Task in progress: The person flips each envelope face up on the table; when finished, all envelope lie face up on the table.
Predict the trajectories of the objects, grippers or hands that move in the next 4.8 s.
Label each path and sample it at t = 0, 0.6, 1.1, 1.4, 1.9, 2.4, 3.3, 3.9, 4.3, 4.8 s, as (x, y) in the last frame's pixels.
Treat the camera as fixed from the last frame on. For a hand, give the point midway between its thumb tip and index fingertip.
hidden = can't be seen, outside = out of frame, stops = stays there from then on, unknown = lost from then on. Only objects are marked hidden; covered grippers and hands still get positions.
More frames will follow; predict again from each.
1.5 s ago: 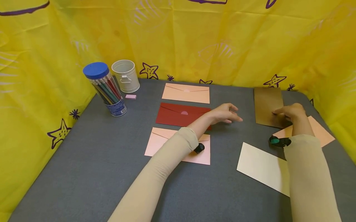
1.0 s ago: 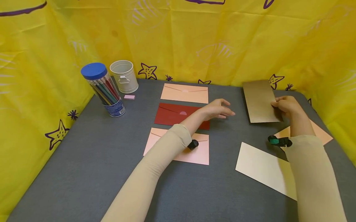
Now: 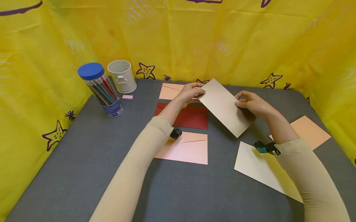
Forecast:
gold-brown envelope: (226, 107) (222, 96) (224, 92) (227, 92) (233, 89) (233, 93) (234, 93) (235, 97) stops
left hand: (204, 89) (198, 86) (199, 85) (199, 85) (205, 84) (207, 86) (209, 95) (210, 98) stops
right hand: (234, 101) (243, 99) (249, 97) (253, 96) (261, 91) (260, 94) (262, 96) unknown

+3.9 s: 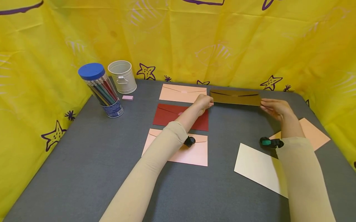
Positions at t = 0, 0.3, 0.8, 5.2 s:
peach-pink envelope: (301, 138) (301, 138) (301, 138) (256, 105)
left hand: (210, 99) (211, 100) (211, 98) (223, 105)

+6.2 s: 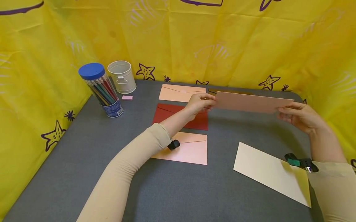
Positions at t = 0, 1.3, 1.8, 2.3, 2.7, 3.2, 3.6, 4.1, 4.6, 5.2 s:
peach-pink envelope: (250, 102) (247, 116) (244, 118) (237, 110) (235, 101) (232, 110) (232, 113) (228, 98) (232, 101) (242, 112)
left hand: (215, 101) (214, 109) (216, 111) (218, 111) (218, 109) (215, 103) (207, 98) (204, 90) (207, 97) (211, 111)

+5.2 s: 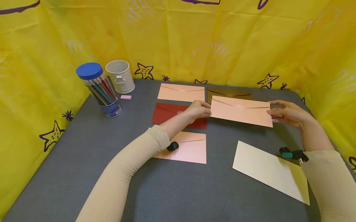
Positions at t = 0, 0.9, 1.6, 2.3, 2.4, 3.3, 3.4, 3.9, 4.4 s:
peach-pink envelope: (241, 111) (237, 117) (234, 117) stops
cream-white envelope: (269, 170) (269, 170) (269, 170) (269, 170) (269, 170) (269, 171) (269, 170) (270, 171) (266, 154)
left hand: (210, 110) (210, 116) (209, 117) (223, 123) (227, 126) (240, 151) (239, 152) (238, 152) (236, 140)
right hand: (267, 108) (262, 114) (260, 114) (254, 125) (253, 129) (248, 149) (249, 150) (250, 150) (249, 134)

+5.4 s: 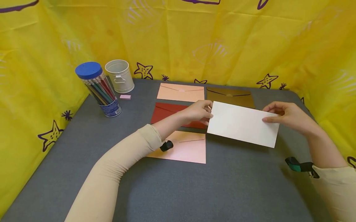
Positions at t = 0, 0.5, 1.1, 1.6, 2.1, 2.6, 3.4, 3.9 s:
cream-white envelope: (243, 124) (236, 115) (237, 110) (240, 106) (236, 115) (239, 122) (246, 144) hidden
left hand: (213, 114) (205, 109) (203, 108) (204, 105) (203, 109) (207, 111) (214, 131) unknown
right hand: (263, 116) (268, 118) (270, 117) (272, 115) (270, 114) (268, 111) (271, 135) unknown

